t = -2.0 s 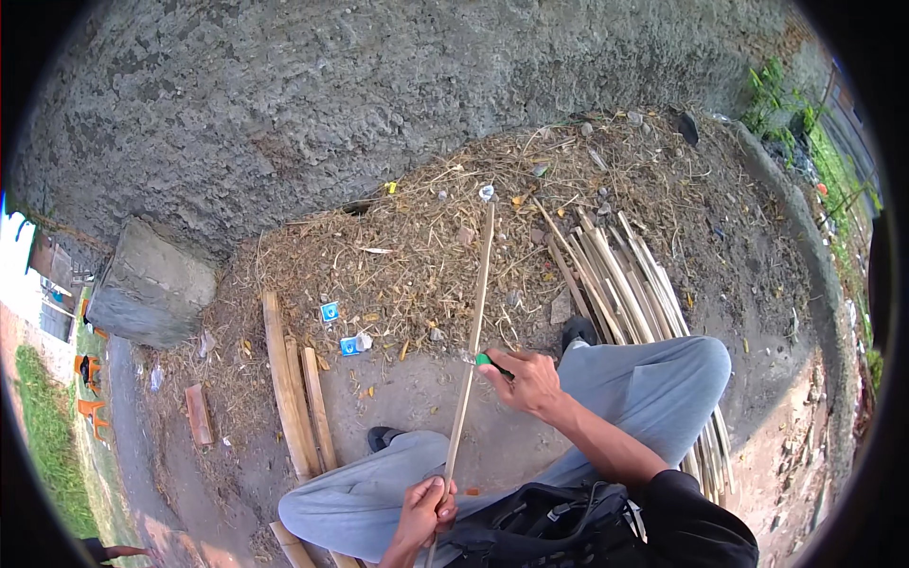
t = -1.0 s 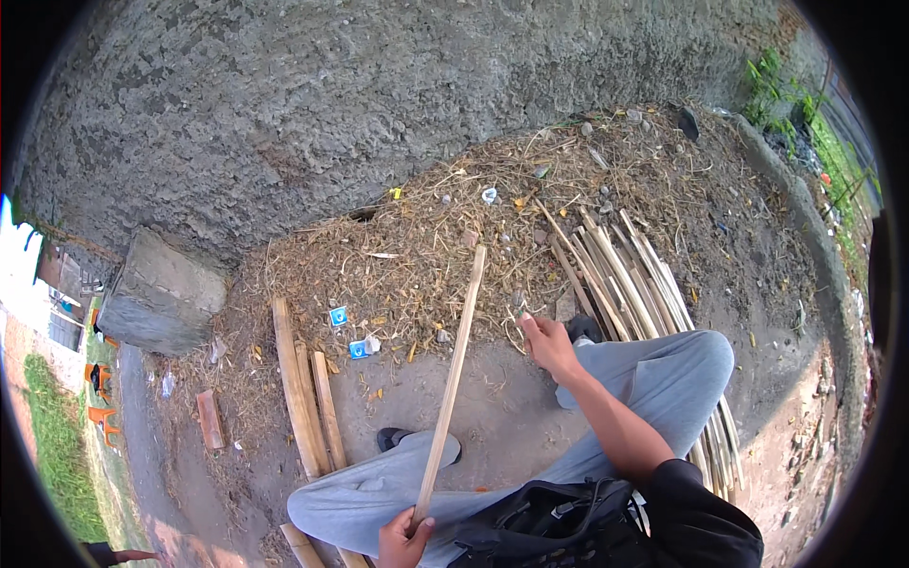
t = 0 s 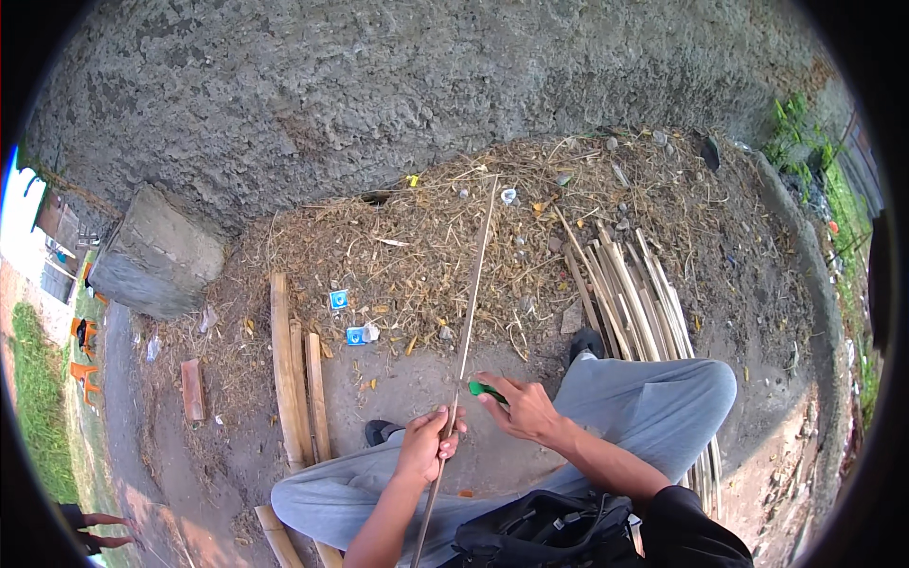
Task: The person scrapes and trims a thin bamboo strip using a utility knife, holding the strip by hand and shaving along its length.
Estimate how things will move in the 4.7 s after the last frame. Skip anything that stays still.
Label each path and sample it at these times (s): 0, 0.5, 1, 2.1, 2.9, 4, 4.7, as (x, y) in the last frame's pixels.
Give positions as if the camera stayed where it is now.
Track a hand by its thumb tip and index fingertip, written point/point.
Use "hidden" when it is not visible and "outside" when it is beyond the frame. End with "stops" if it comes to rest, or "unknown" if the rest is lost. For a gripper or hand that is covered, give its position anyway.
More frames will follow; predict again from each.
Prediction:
thin bamboo strip: (460, 381) (464, 380) (467, 376) (464, 462) (441, 380) (469, 382) (469, 405)
green utility knife: (481, 389) (474, 404) (473, 396) (543, 320) (485, 389) (485, 386) (493, 380)
left hand: (443, 408)/(463, 412) (448, 413)/(464, 424) (449, 417)/(466, 431) (414, 542)/(417, 565) (432, 427)/(454, 426) (450, 430)/(467, 437) (444, 474)/(461, 480)
right hand: (485, 397)/(483, 381) (476, 414)/(478, 401) (479, 409)/(483, 395) (540, 323)/(546, 321) (484, 397)/(486, 385) (484, 394)/(490, 383) (487, 389)/(493, 376)

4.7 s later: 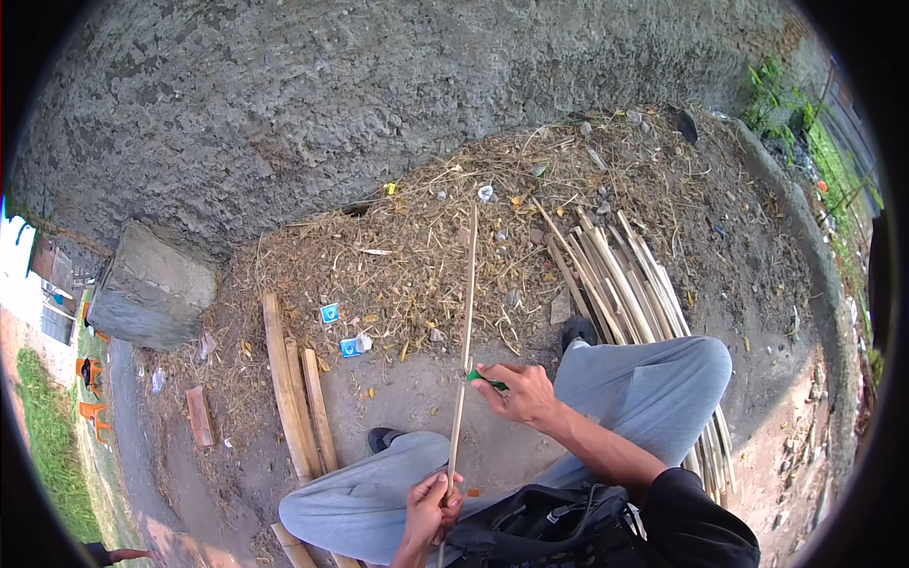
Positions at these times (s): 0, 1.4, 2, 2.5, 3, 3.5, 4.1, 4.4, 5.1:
thin bamboo strip: (459, 405) (407, 430) (453, 411) (457, 401) (451, 394) (447, 425) (471, 473) (445, 459) (449, 454)
green utility knife: (479, 378) (514, 311) (499, 333) (481, 342) (490, 340) (482, 350) (540, 305) (521, 325) (500, 352)
left hand: (441, 475)/(458, 480) (385, 530)/(398, 542) (410, 510)/(418, 524) (422, 503)/(415, 510) (451, 426)/(469, 430) (431, 464)/(445, 475) (437, 516)/(450, 528) (421, 496)/(438, 504) (429, 486)/(447, 494)
right hand: (474, 388)/(479, 375) (513, 314)/(519, 313) (504, 332)/(493, 324) (485, 342)/(472, 333) (487, 348)/(486, 339) (482, 358)/(481, 341) (537, 308)/(542, 301) (523, 324)/(530, 320) (498, 359)/(499, 347)

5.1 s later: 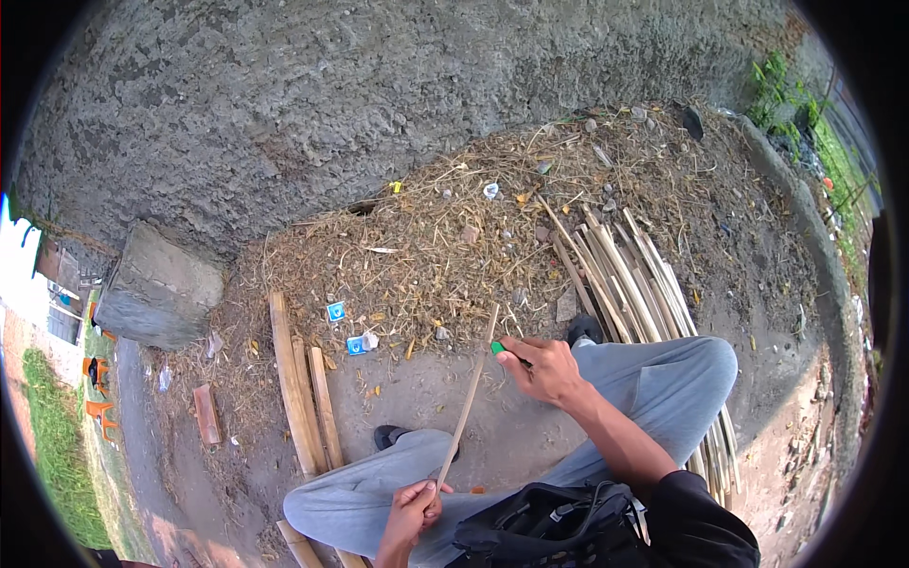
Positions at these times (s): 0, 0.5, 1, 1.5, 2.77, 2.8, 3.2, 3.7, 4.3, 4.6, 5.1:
green utility knife: (503, 351) (501, 344) (498, 356) (494, 360) (508, 347) (506, 349) (506, 355) (551, 302) (498, 354) (508, 343) (502, 352)
right hand: (502, 358)/(502, 345) (502, 348)/(505, 337) (497, 364)/(496, 350) (494, 367)/(498, 356) (506, 354)/(505, 339) (506, 355)/(504, 339) (507, 361)/(505, 347) (546, 308)/(554, 303) (497, 364)/(498, 350) (509, 347)/(512, 336) (501, 358)/(500, 345)

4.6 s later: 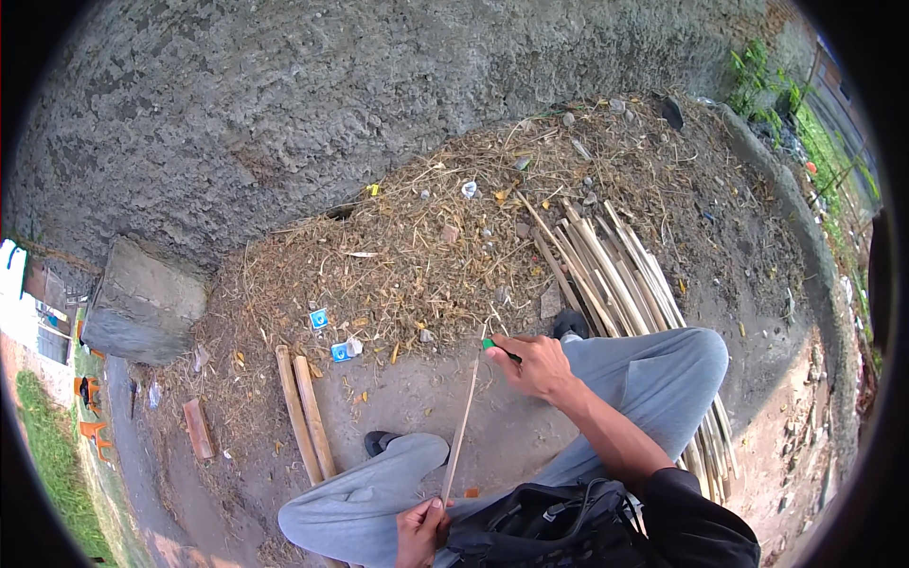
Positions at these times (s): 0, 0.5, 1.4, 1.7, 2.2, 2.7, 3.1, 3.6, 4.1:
thin bamboo strip: (452, 466) (450, 462) (452, 473) (447, 464) (450, 461) (453, 465) (443, 458) (404, 435) (450, 427)
green utility knife: (493, 345) (487, 355) (512, 323) (494, 342) (488, 357) (489, 355) (509, 324) (481, 362) (471, 379)
left hand: (438, 500)/(446, 514) (436, 494)/(450, 495) (438, 509)/(447, 525) (436, 497)/(455, 498) (439, 497)/(453, 506) (444, 499)/(447, 521) (430, 501)/(440, 504) (419, 469)/(405, 457) (445, 461)/(457, 453)
right hand: (494, 349)/(496, 337) (486, 361)/(485, 347) (509, 330)/(513, 319) (492, 347)/(492, 339) (484, 364)/(488, 351) (487, 356)/(492, 345) (504, 329)/(508, 322) (476, 371)/(477, 356) (468, 388)/(467, 373)

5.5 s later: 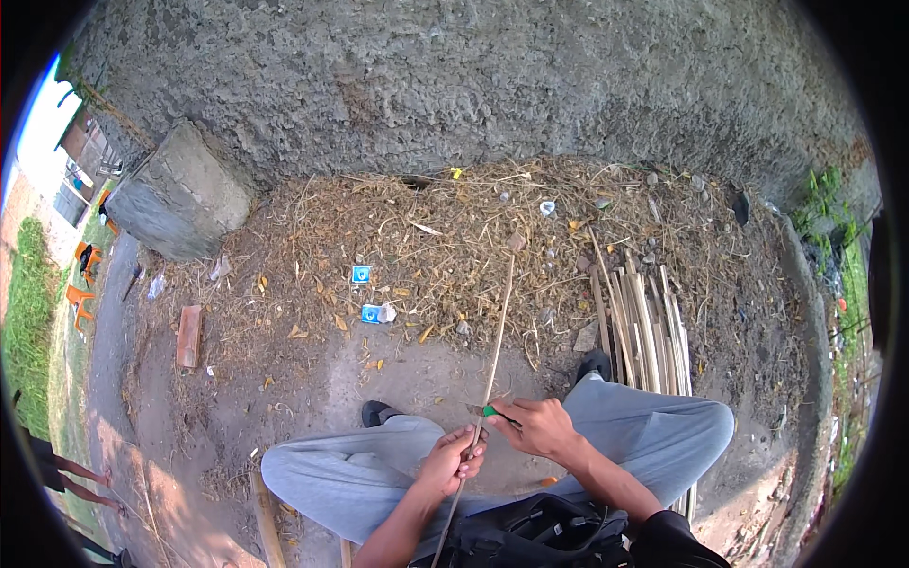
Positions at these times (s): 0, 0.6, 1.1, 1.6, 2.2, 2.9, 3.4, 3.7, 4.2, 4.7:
thin bamboo strip: (483, 412) (485, 413) (488, 443) (472, 475) (462, 413) (473, 407) (487, 431) (478, 459) (445, 418) (479, 398)
green utility knife: (491, 412) (500, 416) (522, 383) (542, 354) (504, 392) (493, 408) (539, 360) (551, 346) (575, 386) (531, 383)
left hand: (470, 430)/(484, 437) (472, 435)/(485, 444) (476, 455)/(488, 468) (451, 499)/(460, 513) (453, 419)/(469, 425) (460, 416)/(472, 431) (471, 448)/(480, 465) (457, 480)/(465, 498) (429, 447)/(444, 455) (466, 409)/(477, 415)
right hand: (496, 421)/(496, 407) (501, 425)/(504, 410) (520, 392)/(525, 380) (539, 358)/(545, 350) (506, 397)/(507, 386) (492, 416)/(495, 401) (535, 365)/(539, 354) (549, 349)/(553, 339) (538, 374)/(548, 369) (526, 375)/(522, 383)

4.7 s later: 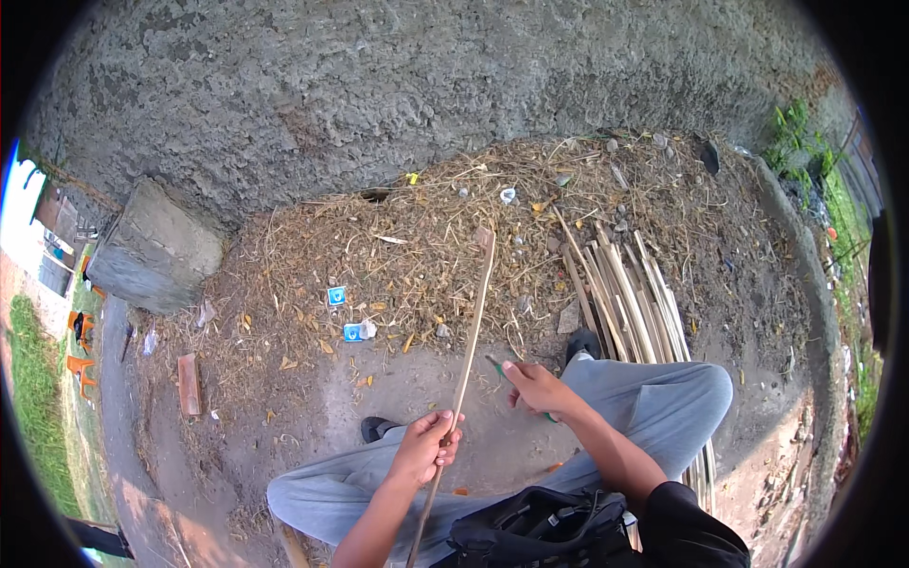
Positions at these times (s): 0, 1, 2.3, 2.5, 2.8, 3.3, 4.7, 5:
thin bamboo strip: (459, 400) (480, 401) (467, 382) (466, 383) (464, 377) (467, 386) (460, 396) (461, 395)
green utility knife: (511, 376) (507, 375) (479, 397) (478, 394) (476, 394) (484, 376) (478, 400) (478, 399)
left hand: (448, 413)/(460, 418) (471, 414)/(481, 402) (452, 415)/(468, 416) (454, 416)/(469, 418) (450, 420)/(465, 423) (445, 455)/(458, 456) (421, 492)/(435, 507) (424, 485)/(441, 496)
right hand: (504, 369)/(504, 377) (481, 384)/(487, 391) (484, 406)/(480, 387) (482, 406)/(478, 389) (481, 401)/(481, 385) (489, 384)/(489, 367) (482, 406)/(477, 387) (479, 408)/(478, 391)

